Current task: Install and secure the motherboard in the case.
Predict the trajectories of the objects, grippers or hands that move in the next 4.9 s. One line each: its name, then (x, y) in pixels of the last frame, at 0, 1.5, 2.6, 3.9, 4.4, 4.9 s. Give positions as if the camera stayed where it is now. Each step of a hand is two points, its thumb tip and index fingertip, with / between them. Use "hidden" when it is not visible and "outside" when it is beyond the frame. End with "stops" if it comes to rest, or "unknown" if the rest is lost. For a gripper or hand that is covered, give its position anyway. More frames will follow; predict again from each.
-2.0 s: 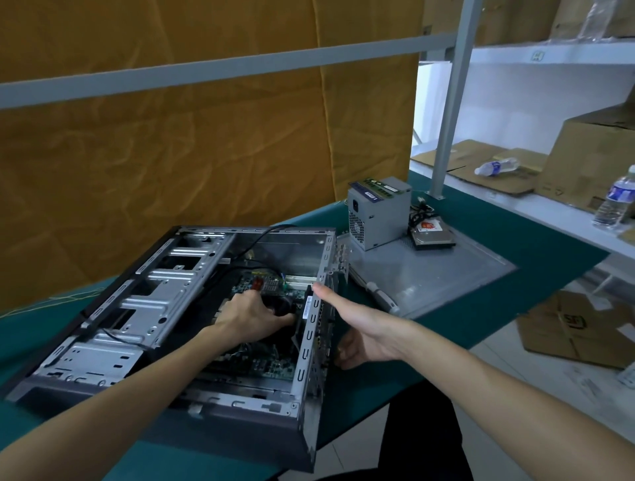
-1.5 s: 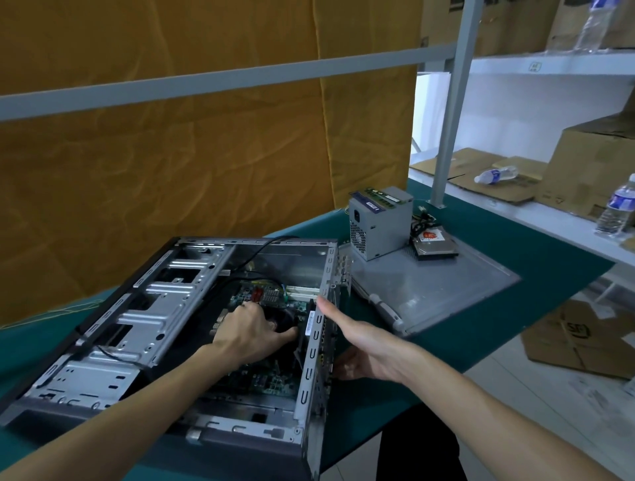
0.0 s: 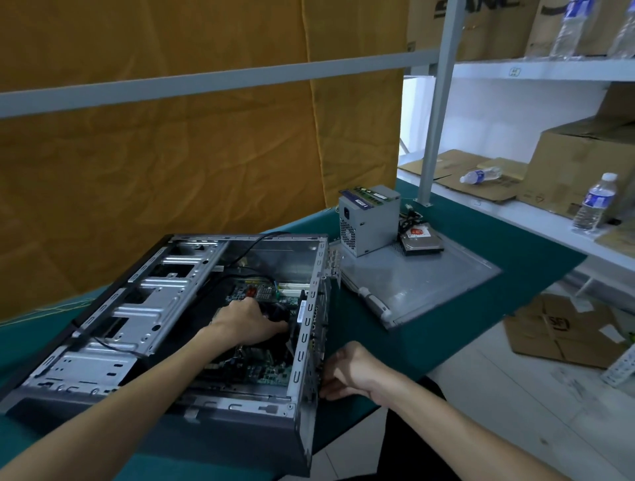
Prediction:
open desktop computer case: (196, 332) (196, 332) (196, 336) (232, 326) (239, 314) (239, 314)
green motherboard with CPU fan: (255, 333) (254, 337) (274, 334) stops
gray and white screwdriver: (364, 293) (364, 293) hidden hidden hidden (378, 296)
left hand: (290, 322)/(257, 328) (287, 318)/(249, 328) (237, 292)/(232, 287) (243, 273)/(245, 248) (287, 245)/(283, 242) (294, 243)/(289, 236)
right hand: (329, 378)/(326, 373) (329, 379)/(324, 365) (297, 252)/(303, 232) (321, 263)/(319, 260) (359, 242)/(368, 260) (368, 285)/(372, 291)

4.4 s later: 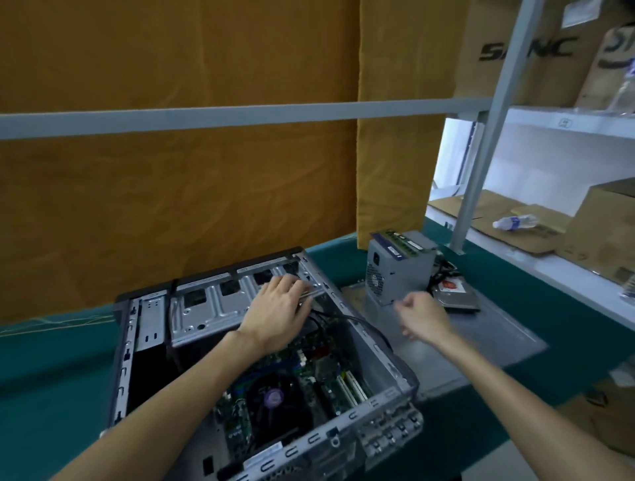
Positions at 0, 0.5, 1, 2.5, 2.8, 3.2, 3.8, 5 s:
gray and white screwdriver: hidden (405, 358) (378, 303) (318, 318) (317, 319) (315, 318) (319, 312) (320, 317)
left hand: (313, 296)/(308, 288) (320, 292)/(315, 283) (317, 306)/(320, 268) (281, 258)/(288, 255) (282, 258)/(289, 254) (279, 255)/(286, 252) (277, 254)/(284, 253) (301, 356)/(303, 363)
right hand: (392, 298)/(400, 320) (395, 346)/(399, 353) (381, 303)/(376, 309) (303, 320)/(295, 301) (301, 321)/(294, 298) (299, 323)/(294, 300) (305, 313)/(317, 307) (310, 318)/(318, 303)

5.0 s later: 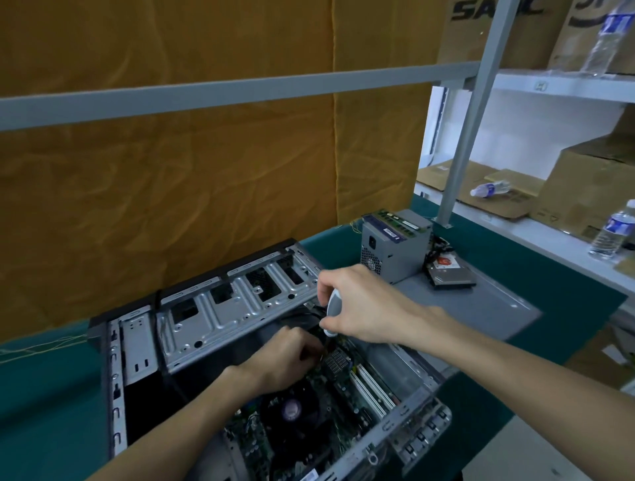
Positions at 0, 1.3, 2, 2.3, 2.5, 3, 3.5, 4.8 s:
gray and white screwdriver: (330, 319) (318, 327) (317, 327) (315, 323) (314, 330) stops
left hand: (310, 358)/(313, 366) (324, 351)/(330, 347) (322, 349)/(322, 349) (319, 377)/(299, 377) (318, 380)/(295, 385) stops
right hand: (320, 323)/(329, 306) (310, 323)/(306, 307) (302, 322)/(311, 307) (302, 329)/(309, 306) (302, 320)/(309, 304) (314, 327)/(304, 306) (306, 334)/(298, 299) (285, 312)/(299, 296)

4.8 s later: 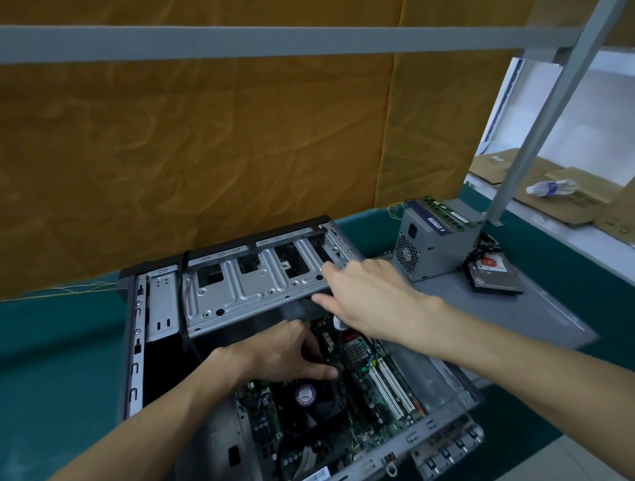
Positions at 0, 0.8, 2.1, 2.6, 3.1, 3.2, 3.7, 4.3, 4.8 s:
gray and white screwdriver: (340, 322) (342, 327) (345, 324) (337, 317) (342, 319) (338, 316) (343, 330) (336, 321) (466, 257)
left hand: (339, 370)/(314, 368) (339, 370)/(318, 367) (339, 369)/(314, 367) (340, 370)/(312, 367) (339, 371)/(315, 365) (339, 370)/(316, 365) (341, 371)/(317, 365) (341, 372)/(318, 366) (341, 263)/(345, 264)
right hand: (313, 294)/(329, 279) (320, 307)/(331, 285) (323, 299)/(333, 281) (328, 326)/(331, 307) (336, 324)/(340, 305) (330, 322)/(338, 307) (351, 323)/(349, 313) (343, 320)/(344, 308) (475, 261)/(452, 274)

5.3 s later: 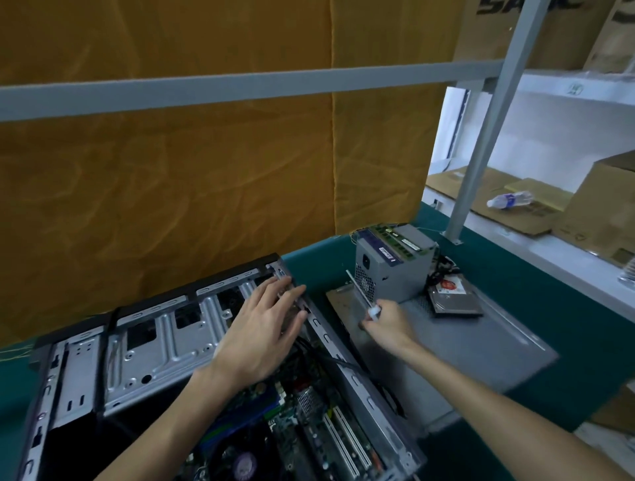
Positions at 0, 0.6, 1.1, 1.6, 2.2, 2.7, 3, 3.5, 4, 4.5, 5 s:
open desktop computer case: (218, 412) (218, 412) (218, 412) (217, 414) (180, 404) (168, 424) (184, 415) (182, 428) (195, 427) stops
gray and white screwdriver: (374, 310) (356, 303) (354, 290) (386, 381) (336, 347) (287, 303) (259, 282) (268, 298) (251, 330) (244, 359) (243, 364)
small screw: hidden hidden (312, 286) hidden hidden hidden hidden hidden hidden (199, 290) (188, 296)
left hand: (304, 308)/(302, 282) (301, 311)/(302, 284) (307, 294)/(314, 282) (323, 296)/(318, 307) (263, 285)/(259, 298) (188, 292)/(182, 302) (145, 305)/(143, 309) (130, 317)/(132, 318) (177, 308)/(180, 309) (186, 284)/(198, 277) (184, 293)/(195, 288)
right hand: (364, 325)/(371, 323) (362, 306)/(355, 312) (308, 293)/(303, 292) (343, 412)/(385, 404) (323, 366)/(350, 364) (279, 319)/(298, 307) (242, 308)/(268, 283) (288, 302)/(282, 305) (233, 340)/(244, 343) (228, 370)/(232, 376) (225, 374)/(237, 366)

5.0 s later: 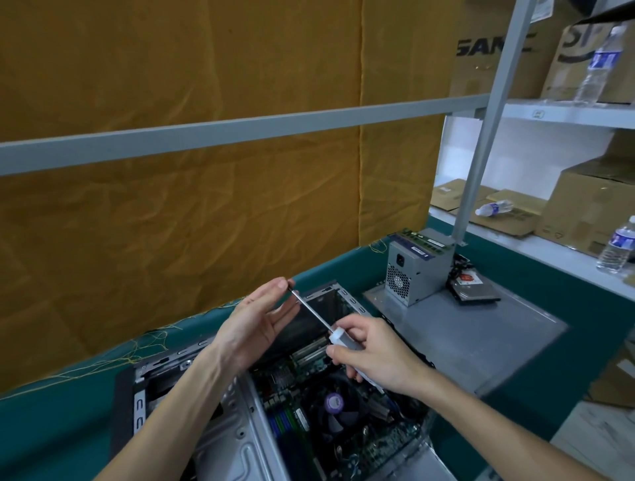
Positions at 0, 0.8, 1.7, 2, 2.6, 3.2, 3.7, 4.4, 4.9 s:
gray and white screwdriver: (340, 337) (352, 304) (332, 296) (334, 295) (329, 305) (334, 315) (333, 316) hidden hidden
small screw: (290, 286) (287, 325) hidden hidden hidden hidden hidden hidden hidden
left hand: (288, 282)/(293, 279) (285, 337)/(281, 326) (327, 344)/(343, 325) (325, 345)/(342, 332) (333, 365)/(325, 356) (333, 362)/(331, 344) (339, 361)/(332, 349) (344, 368)/(344, 379) (344, 368)/(343, 379)
right hand: (328, 346)/(334, 340) (361, 299)/(369, 288) (322, 305)/(327, 287) (324, 301)/(329, 285) (327, 296)/(329, 285) (318, 293)/(317, 265) (327, 294)/(323, 274) (326, 297)/(322, 277) (319, 301)/(314, 271)

